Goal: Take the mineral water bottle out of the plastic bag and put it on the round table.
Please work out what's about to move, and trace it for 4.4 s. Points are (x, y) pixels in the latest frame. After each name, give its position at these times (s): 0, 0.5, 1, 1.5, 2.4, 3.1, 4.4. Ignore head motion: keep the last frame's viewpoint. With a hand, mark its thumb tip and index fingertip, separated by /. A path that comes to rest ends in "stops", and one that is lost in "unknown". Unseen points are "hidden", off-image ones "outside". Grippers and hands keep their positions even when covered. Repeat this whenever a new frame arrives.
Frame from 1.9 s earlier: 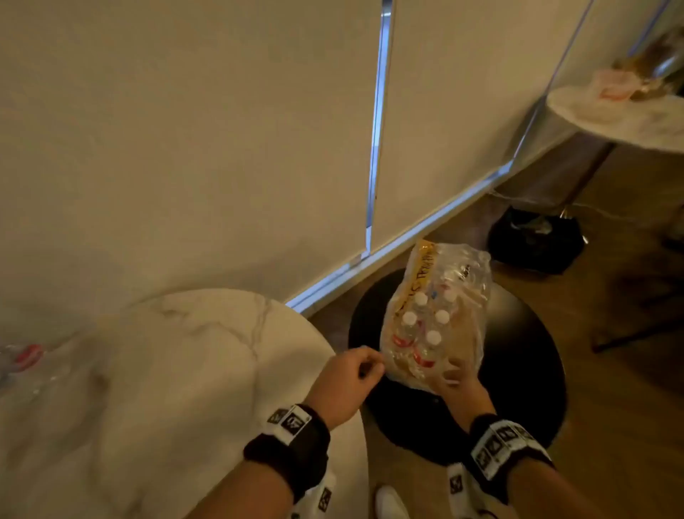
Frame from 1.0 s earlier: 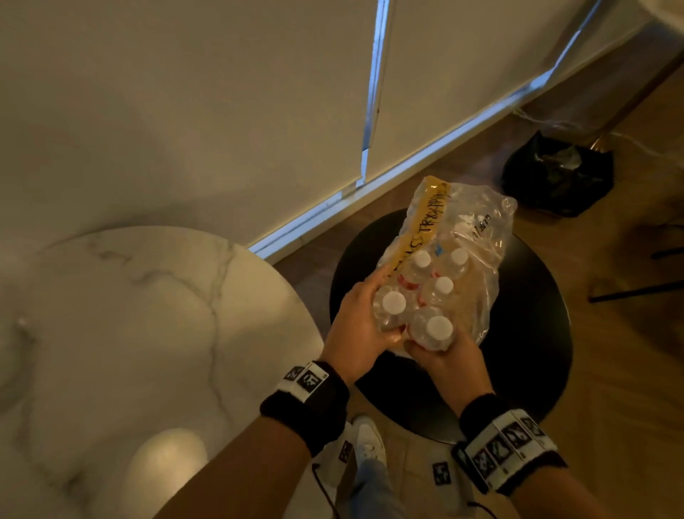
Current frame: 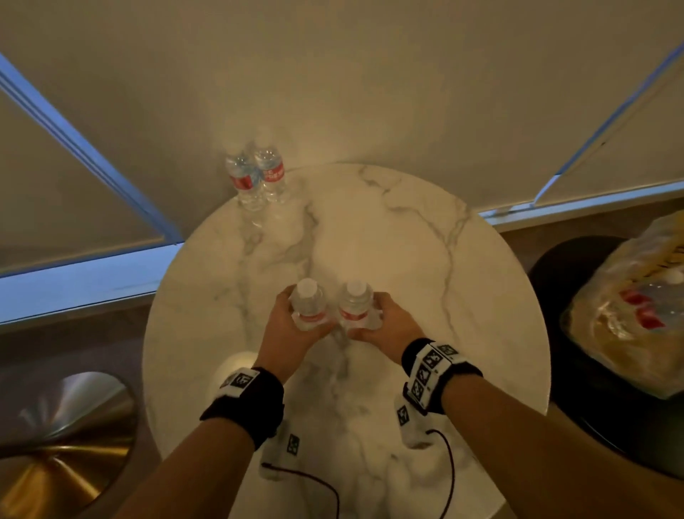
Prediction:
small water bottle with red label: (648, 287) (648, 287) (646, 289) (648, 303) (309, 355) (309, 348) (309, 348)
small water bottle with red label: (670, 314) (670, 314) (660, 317) outside (361, 346) (348, 348) (348, 348)
small water bottle with red label: hidden hidden hidden (660, 277) (660, 277) (660, 277) (659, 294)
left hand: (333, 328)/(306, 294) (437, 380)/(434, 382) (668, 304)/(646, 299) (678, 321)/(669, 285) (339, 369)/(313, 340) (393, 449)/(377, 441) outside
right hand: (346, 332)/(367, 299) (587, 342)/(579, 346) (638, 307)/(652, 313) (669, 326)/(677, 317) (344, 374)/(358, 343) (495, 385)/(507, 384) outside

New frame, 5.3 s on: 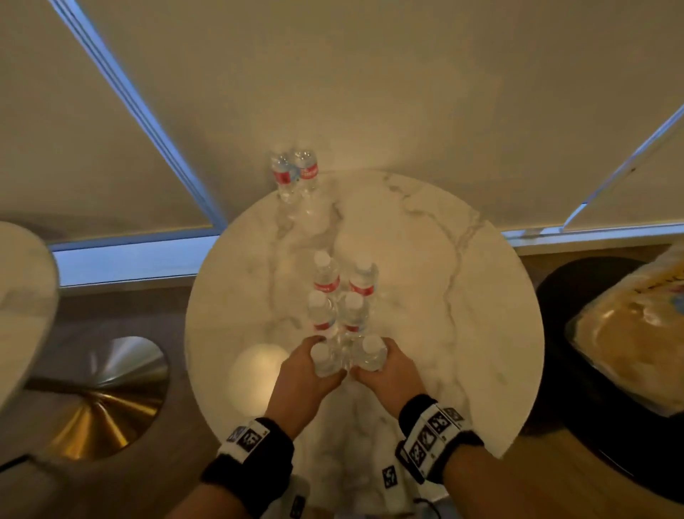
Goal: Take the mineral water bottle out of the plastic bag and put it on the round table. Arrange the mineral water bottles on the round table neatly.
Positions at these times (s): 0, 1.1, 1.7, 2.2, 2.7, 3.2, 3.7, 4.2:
small water bottle with red label: hidden hidden hidden hidden (681, 349) (562, 347) (349, 386) (346, 386)
small water bottle with red label: hidden hidden outside outside outside (637, 353) (397, 371) (387, 371)
left hand: (350, 372)/(336, 345) (601, 350)/(580, 359) (667, 318)/(658, 316) outside (678, 362)/(683, 345) (598, 362)/(569, 331) (376, 395)/(353, 358) (346, 406)/(328, 377)
right hand: (351, 370)/(367, 343) (656, 332)/(658, 340) (673, 314)/(683, 307) outside outside (622, 368)/(629, 337) (381, 394)/(391, 360) (407, 383)/(400, 343)

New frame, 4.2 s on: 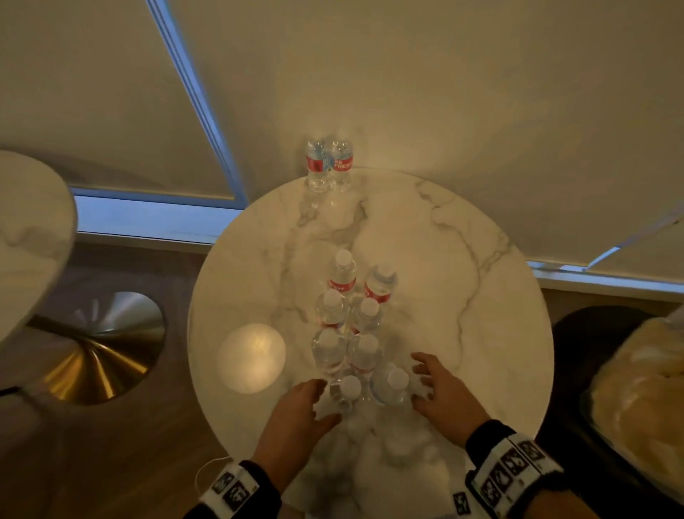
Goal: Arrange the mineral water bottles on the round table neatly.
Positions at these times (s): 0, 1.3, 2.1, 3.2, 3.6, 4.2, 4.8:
small water bottle with red label: (342, 275) (366, 166) (363, 148) stops
small water bottle with red label: (378, 286) (394, 167) (386, 150) stops
small water bottle with red label: (332, 309) (332, 309) (332, 309) (319, 192) (317, 177) (315, 172) (315, 171)
small water bottle with red label: (366, 317) (366, 317) (366, 317) (350, 197) (343, 181) (339, 173) (340, 174)
left hand: (344, 413)/(329, 379) (371, 149)/(370, 140) (361, 186)/(359, 188) (324, 171)/(319, 168) (322, 152)/(316, 149) (321, 156)/(305, 153) (337, 360)/(348, 336)
right hand: (409, 401)/(409, 359) (396, 154)/(399, 144) (376, 197)/(378, 189) (351, 177)/(344, 167) (347, 158)/(337, 152) (353, 176)/(347, 161) (367, 356)/(356, 337)

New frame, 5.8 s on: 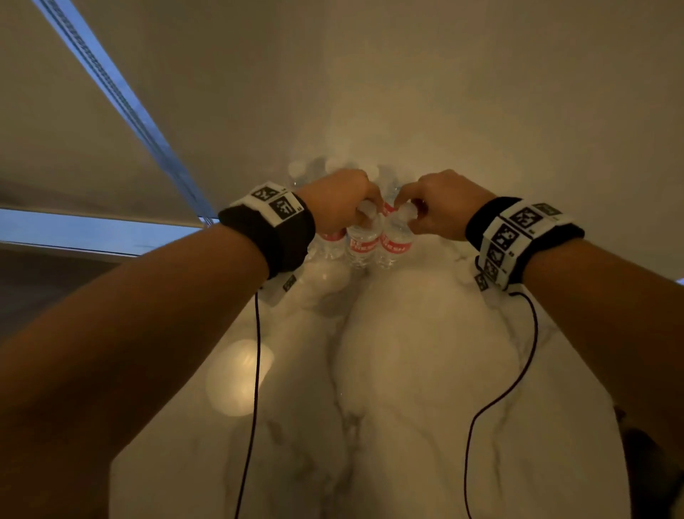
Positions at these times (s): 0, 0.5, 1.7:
small water bottle with red label: (363, 235) (364, 238) (354, 339)
small water bottle with red label: outside outside (362, 469)
small water bottle with red label: outside outside (417, 503)
left hand: (367, 222)/(378, 210) (370, 231)/(372, 192) outside
right hand: (409, 225)/(398, 206) (421, 250)/(411, 209) outside

